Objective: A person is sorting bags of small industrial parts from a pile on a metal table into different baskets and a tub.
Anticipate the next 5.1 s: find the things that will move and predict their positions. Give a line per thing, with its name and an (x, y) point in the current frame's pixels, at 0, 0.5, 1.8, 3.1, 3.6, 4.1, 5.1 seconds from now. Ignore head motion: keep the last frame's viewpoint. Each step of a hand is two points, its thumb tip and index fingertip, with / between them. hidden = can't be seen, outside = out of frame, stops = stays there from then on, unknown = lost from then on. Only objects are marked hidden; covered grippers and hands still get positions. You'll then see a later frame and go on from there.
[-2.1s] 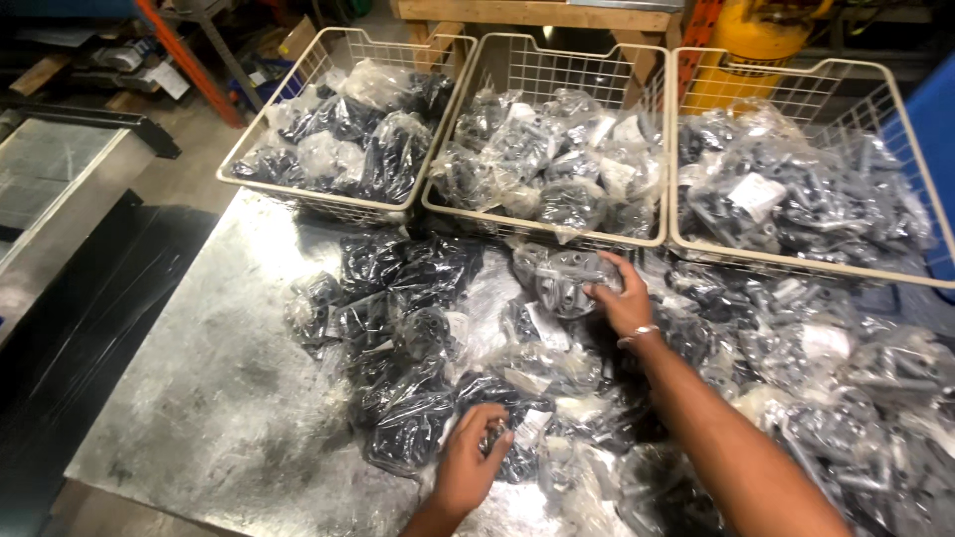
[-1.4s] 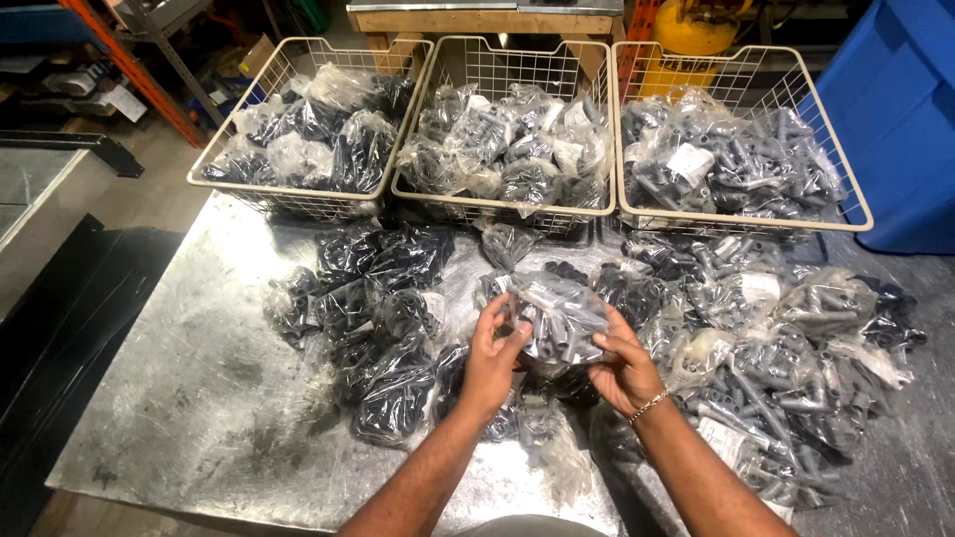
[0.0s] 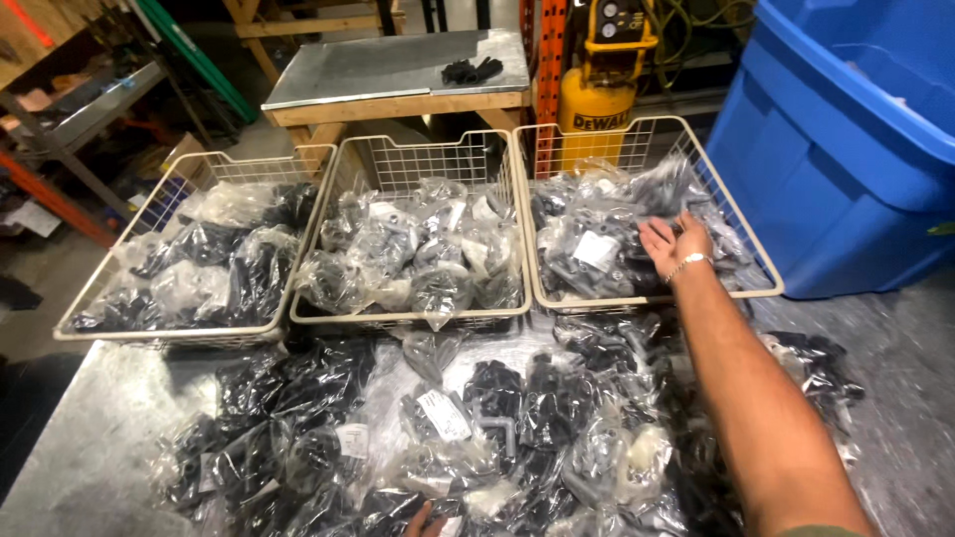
clear bag of gray fittings: (666, 186) (641, 213) hidden hidden hidden hidden hidden
small labeled bag of gray parts: (430, 355) (430, 355) (423, 364) (325, 243) (334, 229) stops
bag of gray parts with large white label: (437, 418) (437, 418) (437, 418) (437, 418) (437, 418) (436, 421) (451, 472)
left hand: (457, 526)/(446, 497) outside/(444, 507) (362, 533)/(366, 515) (340, 260)/(306, 252) (373, 281)/(356, 260) (424, 403)/(399, 389) (414, 480)/(400, 456)
right hand: (686, 214)/(679, 215) (639, 275)/(582, 270) (433, 376)/(437, 348) (561, 484)/(542, 467) (561, 499)/(546, 485) (537, 512)/(523, 498) (521, 524)/(521, 472)

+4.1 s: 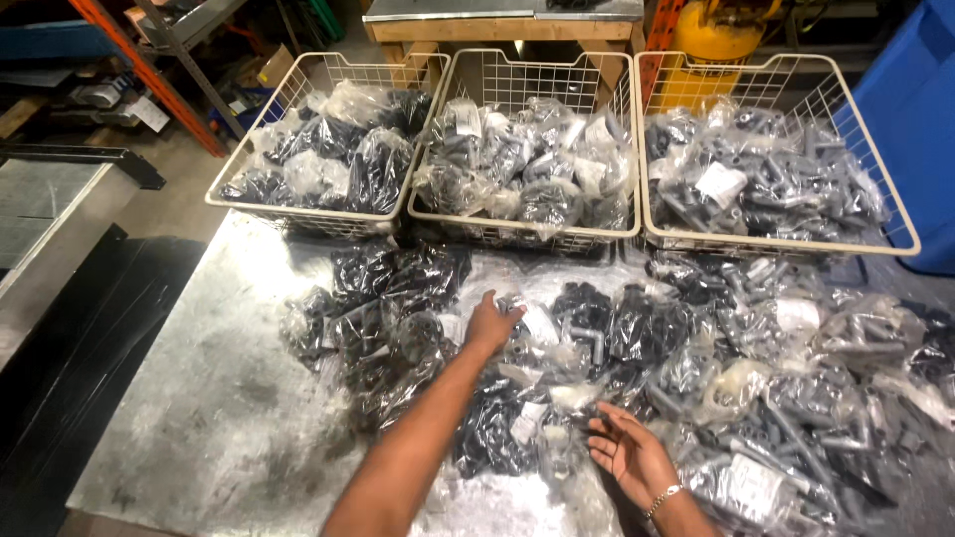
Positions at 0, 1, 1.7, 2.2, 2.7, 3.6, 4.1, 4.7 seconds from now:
bag of gray parts with large white label: (528, 325) (556, 355) (635, 357) (811, 133) (754, 117) stops
gray L-shaped piece: (592, 339) (592, 339) (592, 339) (592, 339) (592, 339) (621, 338) (637, 337) hidden
left hand: (520, 307)/(495, 293) (518, 361)/(506, 341) (586, 409)/(574, 360) unknown
right hand: (613, 420)/(599, 407) (624, 407)/(622, 370) (652, 390)/(668, 357) (833, 141)/(812, 153) (775, 215)/(770, 209) (588, 353)/(576, 334) (636, 312)/(637, 302) outside

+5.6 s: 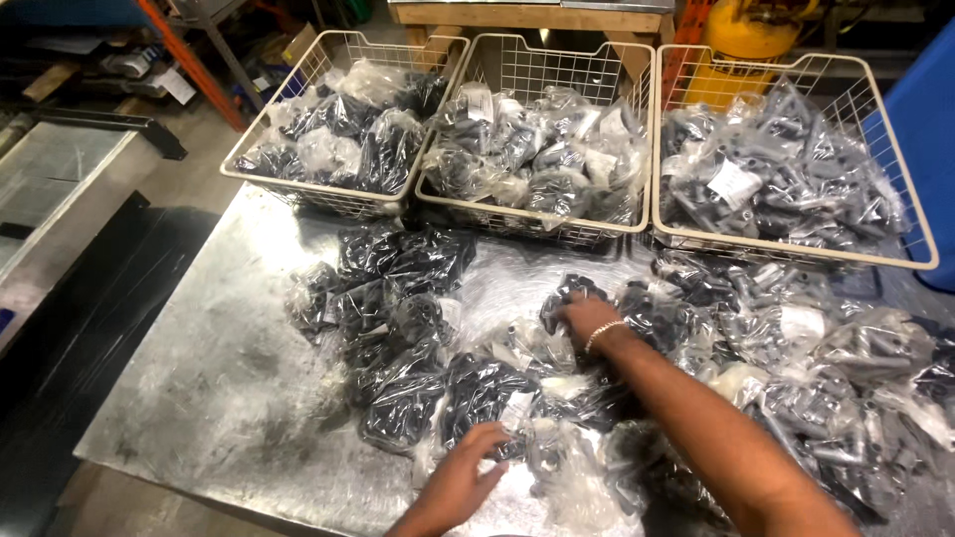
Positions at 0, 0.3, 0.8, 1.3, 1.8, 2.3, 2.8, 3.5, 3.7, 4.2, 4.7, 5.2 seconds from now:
clear bag of black fittings: (570, 303) (579, 305) (587, 323) (507, 398) (399, 315) (389, 117) (393, 143) stops
left hand: (507, 467)/(514, 442) (502, 449)/(507, 427) (551, 406)/(538, 361) (500, 396)/(495, 369) (382, 273)/(395, 273) (372, 138)/(363, 138) (385, 247)/(384, 240) (468, 348)/(462, 322) (512, 358)/(505, 321) (501, 315)/(505, 316) (481, 334)/(484, 320) (501, 360)/(500, 356)
right hand: (563, 330)/(550, 323) (596, 299)/(593, 295) (649, 297)/(638, 277) (521, 374)/(522, 373) (563, 361)/(552, 349) unknown

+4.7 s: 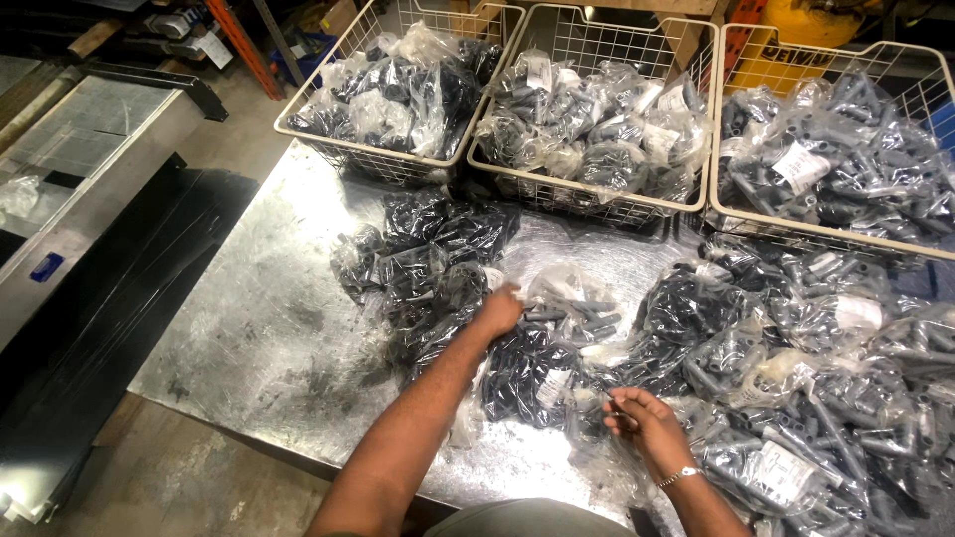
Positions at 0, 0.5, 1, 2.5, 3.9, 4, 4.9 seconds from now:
loose clear bag of gray elbows: (569, 306) (573, 303) (562, 300) (610, 321) (675, 320) (662, 321) (657, 314)
left hand: (520, 302)/(523, 289) (535, 330)/(533, 328) (536, 278)/(539, 279) (597, 269)/(597, 265) (666, 395)/(667, 364) (643, 381)/(662, 381) (635, 364)/(644, 337)
right hand: (619, 399)/(610, 397) (575, 347)/(561, 328) (585, 311)/(584, 308) (635, 278)/(631, 270) (700, 262)/(684, 267) (699, 264)/(687, 271) (703, 295)/(692, 288)

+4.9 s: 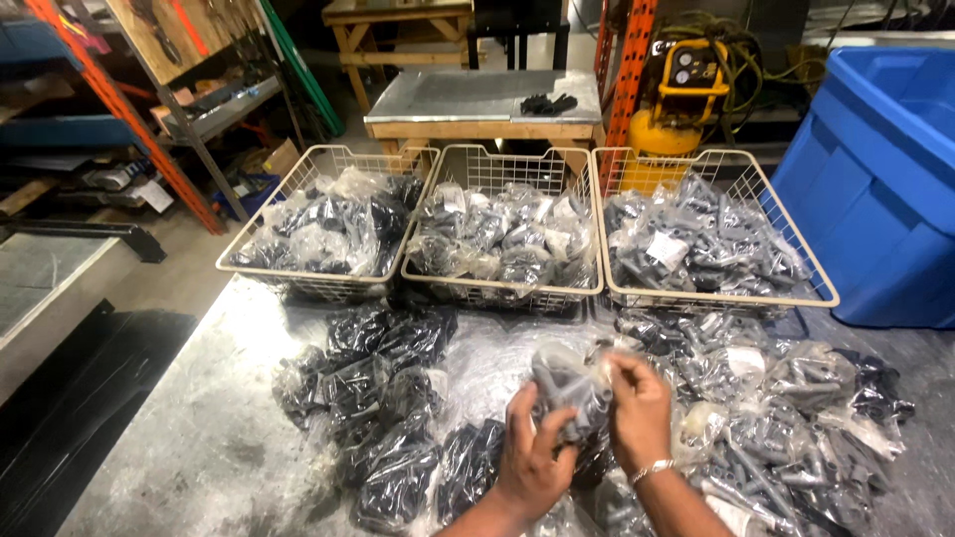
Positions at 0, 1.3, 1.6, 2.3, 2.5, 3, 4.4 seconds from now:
loose clear bag of gray elbows: (571, 388) outside outside hidden hidden hidden hidden
clear bag of black parts: (582, 447) (582, 447) (582, 447) (582, 447) (550, 445) (543, 407) (481, 393)
right hand: (606, 365)/(597, 360) outside (947, 252)/(946, 252) (602, 427)/(603, 409) (558, 465)/(549, 425) (568, 394)/(563, 393) (542, 356)/(540, 328)

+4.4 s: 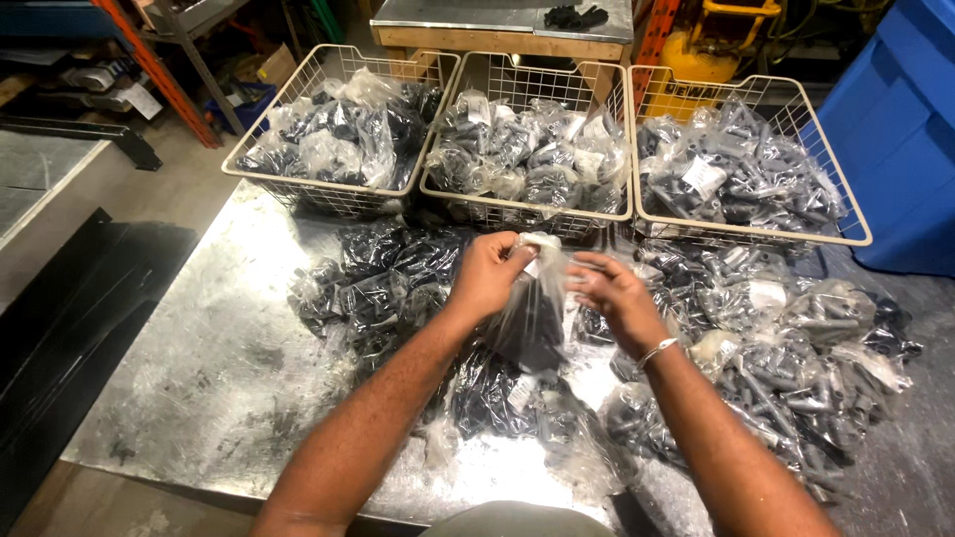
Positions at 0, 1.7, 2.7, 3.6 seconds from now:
clear bag of black parts: (531, 309) (309, 149) stops
clear bag of dark gray parts: (373, 300) (373, 300) (371, 305) (436, 268)
left hand: (533, 256)/(534, 264) (314, 181)/(318, 180) (394, 320)/(357, 301) (403, 295)/(399, 281)
right hand: (583, 279)/(580, 252) (554, 371)/(553, 359) (598, 400)/(594, 393) (557, 363)/(552, 357)

